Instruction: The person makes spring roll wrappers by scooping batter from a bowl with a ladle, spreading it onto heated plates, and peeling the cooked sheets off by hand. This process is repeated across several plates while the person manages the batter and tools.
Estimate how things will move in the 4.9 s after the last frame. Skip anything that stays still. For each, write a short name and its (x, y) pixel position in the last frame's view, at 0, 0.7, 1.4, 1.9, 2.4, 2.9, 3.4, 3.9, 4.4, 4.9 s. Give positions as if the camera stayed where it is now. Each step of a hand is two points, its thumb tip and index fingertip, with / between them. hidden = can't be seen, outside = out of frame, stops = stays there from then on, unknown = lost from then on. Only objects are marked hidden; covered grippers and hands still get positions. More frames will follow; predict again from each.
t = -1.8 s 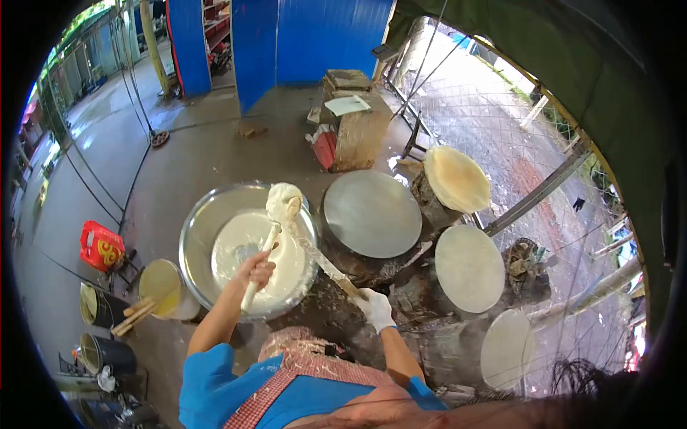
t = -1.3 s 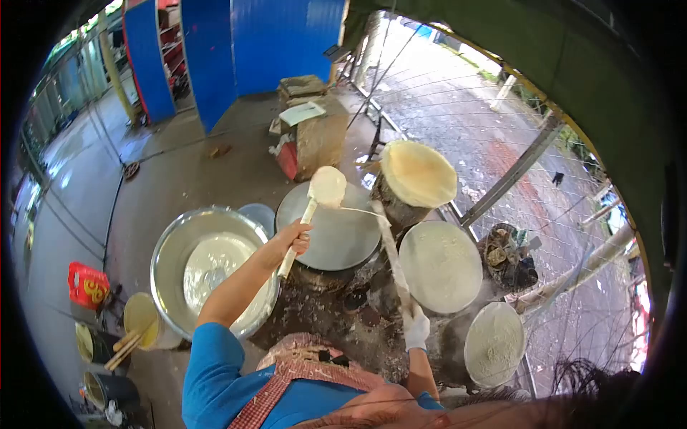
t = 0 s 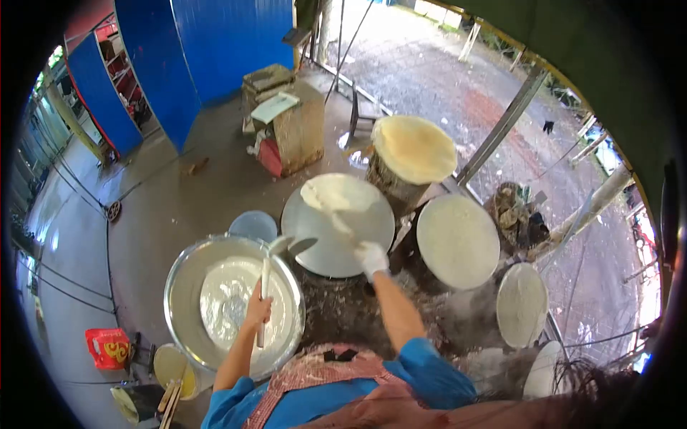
metal ladle with white handle: (266, 277) (263, 324) (273, 351) (272, 367) (251, 372) (230, 371) (242, 374) (270, 349) (276, 350) (264, 371)
long wooden spreading spatula: (346, 231) (365, 233) (364, 236) (360, 240) (394, 261) (352, 288) (379, 271) (365, 278) (386, 236) (383, 267)
left hand: (269, 304)/(260, 282) (280, 343)/(269, 334) (287, 361)/(283, 364) (284, 376)/(288, 380) (265, 386)/(265, 387) (241, 391)/(235, 374) (254, 393)/(249, 377) (277, 367)/(274, 356) (283, 359)/(283, 363) (264, 363)/(263, 362)
right hand: (363, 250)/(363, 249) (381, 239)/(376, 238) (378, 237)/(373, 237) (390, 233)/(382, 235) (420, 265)/(419, 267) (361, 317)/(367, 313) (374, 295)/(379, 295) (378, 293)/(381, 291) (384, 252)/(383, 250) (388, 276)/(388, 272)

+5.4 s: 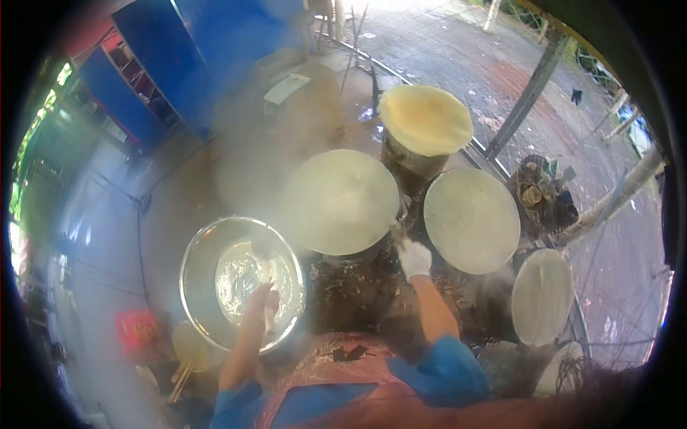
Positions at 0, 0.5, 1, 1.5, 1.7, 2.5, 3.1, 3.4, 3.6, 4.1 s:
metal ladle with white handle: (266, 287) (321, 253) (253, 317) (226, 293) (227, 289) (180, 284) (179, 303) (211, 295) (252, 327) outside
long wooden spreading spatula: (395, 231) (362, 255) (288, 263) (245, 291) (248, 281) (235, 279) (238, 307) (268, 321) (319, 371) outside
left hand: (269, 283)/(264, 294) (322, 259)/(322, 269) (251, 320)/(257, 317) (229, 292)/(229, 293) (231, 290)/(230, 290) (181, 291)/(187, 286) (178, 308)/(182, 303) (206, 307)/(215, 300) (240, 345)/(252, 337) outside
right hand: (395, 247)/(400, 245) (376, 283)/(382, 278) (329, 298)/(333, 283) (267, 304)/(276, 299) (265, 300)/(278, 298) (261, 306)/(267, 295) (270, 340)/(277, 331) (287, 371)/(298, 367) (317, 420)/(330, 417) outside

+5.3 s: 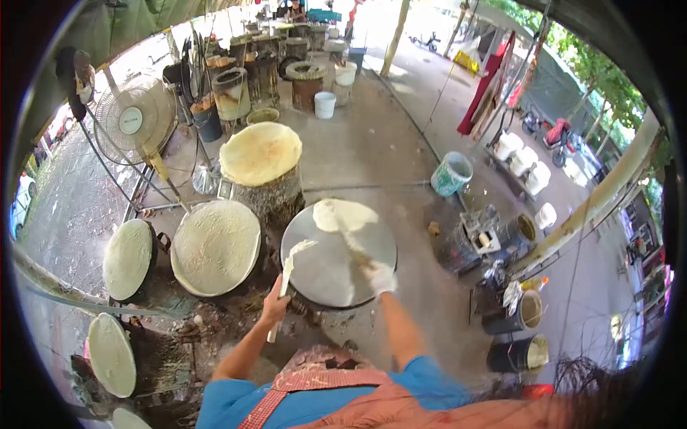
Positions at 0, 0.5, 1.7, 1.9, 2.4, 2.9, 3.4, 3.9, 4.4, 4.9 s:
metal ladle with white handle: (287, 277) (262, 293) (272, 355) (269, 360) (272, 381) (241, 377) (229, 380) (246, 376) (257, 356) (271, 360)
long wooden spreading spatula: (352, 242) (382, 244) (343, 243) (348, 259) (351, 264) (408, 303) (361, 311) (349, 285) (379, 306) (348, 260)
left hand: (287, 297)/(280, 274) (271, 321)/(262, 300) (277, 363)/(275, 374) (277, 370)/(276, 369) (279, 385)/(279, 396) (247, 387)/(244, 394) (231, 392)/(233, 381) (251, 391)/(251, 382) (267, 380)/(267, 367) (268, 372)/(270, 369)
right hand: (367, 269)/(371, 267) (380, 275)/(379, 271) (382, 255)/(377, 254) (385, 258)/(379, 257) (392, 257)/(385, 256) (442, 318)/(438, 313) (364, 351)/(370, 349) (364, 325)/(367, 325) (390, 323)/(392, 321) (374, 286)/(376, 282)

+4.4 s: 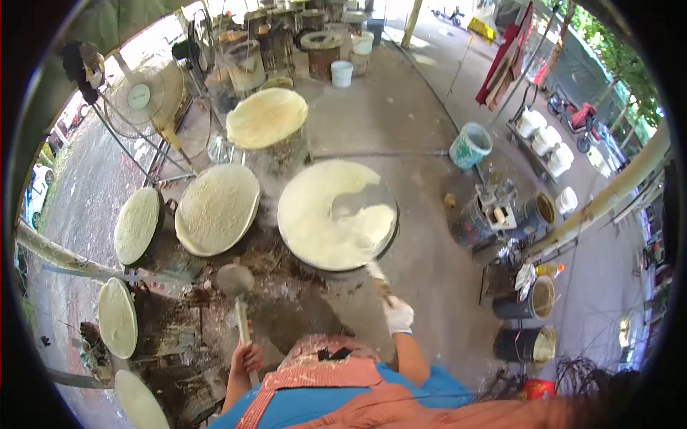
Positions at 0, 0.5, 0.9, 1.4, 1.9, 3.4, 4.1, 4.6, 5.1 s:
metal ladle with white handle: (242, 314) (255, 319) (242, 321) (253, 303) (312, 251) (163, 343) (154, 286) (155, 288) (155, 346)
long wooden spreading spatula: (375, 272) (342, 221) (358, 245) (393, 230) (356, 262) (162, 237) (231, 38) (316, 101) (136, 256)
cooked round spring roll wrapper: (218, 209) (218, 209) (218, 209) (218, 209) (218, 209) (200, 206) (215, 90) (240, 124) (240, 124)
left hand: (249, 339)/(252, 326) (251, 331)/(253, 328) (239, 332)/(239, 334) (252, 315)/(258, 305) (318, 255)/(314, 254) (165, 352)/(166, 347) (156, 298)/(157, 288) (156, 296)/(161, 286) (157, 347)/(159, 342)
right hand: (384, 292)/(388, 290) (368, 250)/(372, 246) (369, 268)/(373, 264) (396, 258)/(402, 259) (370, 296)/(375, 294) (189, 236)/(194, 232) (233, 53)/(236, 55) (282, 130)/(287, 134) (156, 245)/(157, 238)

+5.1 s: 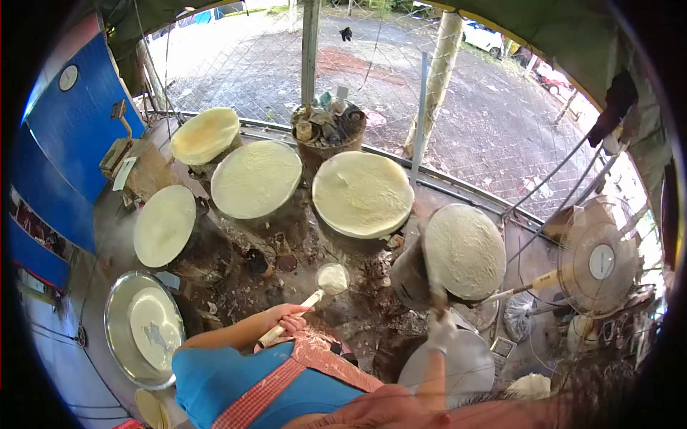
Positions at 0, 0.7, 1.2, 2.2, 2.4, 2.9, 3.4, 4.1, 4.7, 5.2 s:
metal ladle with white handle: (309, 302) (322, 191) (308, 187) (249, 206) (232, 215) (194, 312) (145, 353) (169, 333) (57, 318) (107, 333)
long wooden spreading spatula: (433, 270) (361, 211) (350, 206) (335, 199) (319, 208) (236, 258) (154, 311) (164, 325) (87, 280) (137, 317)
left hand: (306, 308)/(313, 311) (327, 195)/(324, 200) (313, 193)/(309, 194) (245, 208)/(251, 210) (224, 224)/(236, 221) (195, 315)/(198, 310) (150, 359)/(151, 356) (171, 336)/(170, 334) (61, 325)/(60, 315) (108, 335)/(112, 335)
right hand: (436, 313)/(443, 313) (361, 252)/(367, 246) (347, 239)/(352, 240) (325, 243)/(333, 238) (323, 241)/(331, 240) (276, 283)/(279, 279) (169, 308)/(174, 298) (174, 334)/(183, 329) (110, 295)/(113, 281) (154, 330)/(160, 323)

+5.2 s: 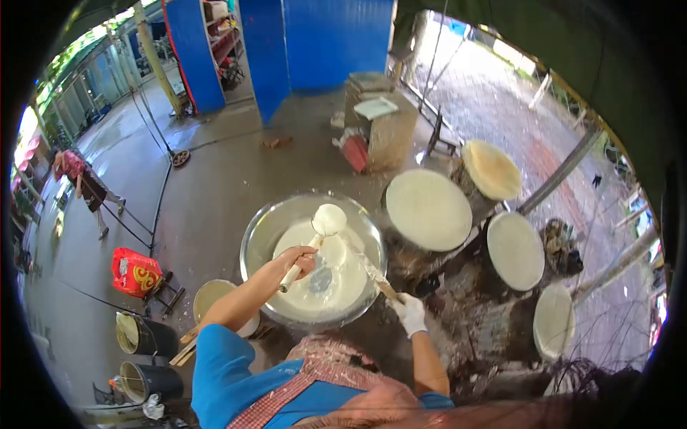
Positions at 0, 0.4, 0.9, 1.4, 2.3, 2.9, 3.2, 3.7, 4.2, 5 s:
metal ladle with white handle: (312, 246) (324, 250) (460, 334) outside outside outside outside outside (514, 398) (505, 377)
long wooden spreading spatula: (370, 268) (375, 287) (451, 380) outside outside outside outside outside outside outside
left hand: (313, 250)/(315, 252) (323, 258)/(327, 258) (457, 334)/(450, 333) outside outside outside (508, 428)/outside (506, 425)/(515, 424) (503, 404)/(507, 396) (498, 378)/(498, 376)
right hand: (389, 301)/(395, 297) (390, 324)/(397, 321) (433, 419)/(435, 418) outside outside outside outside outside outside outside

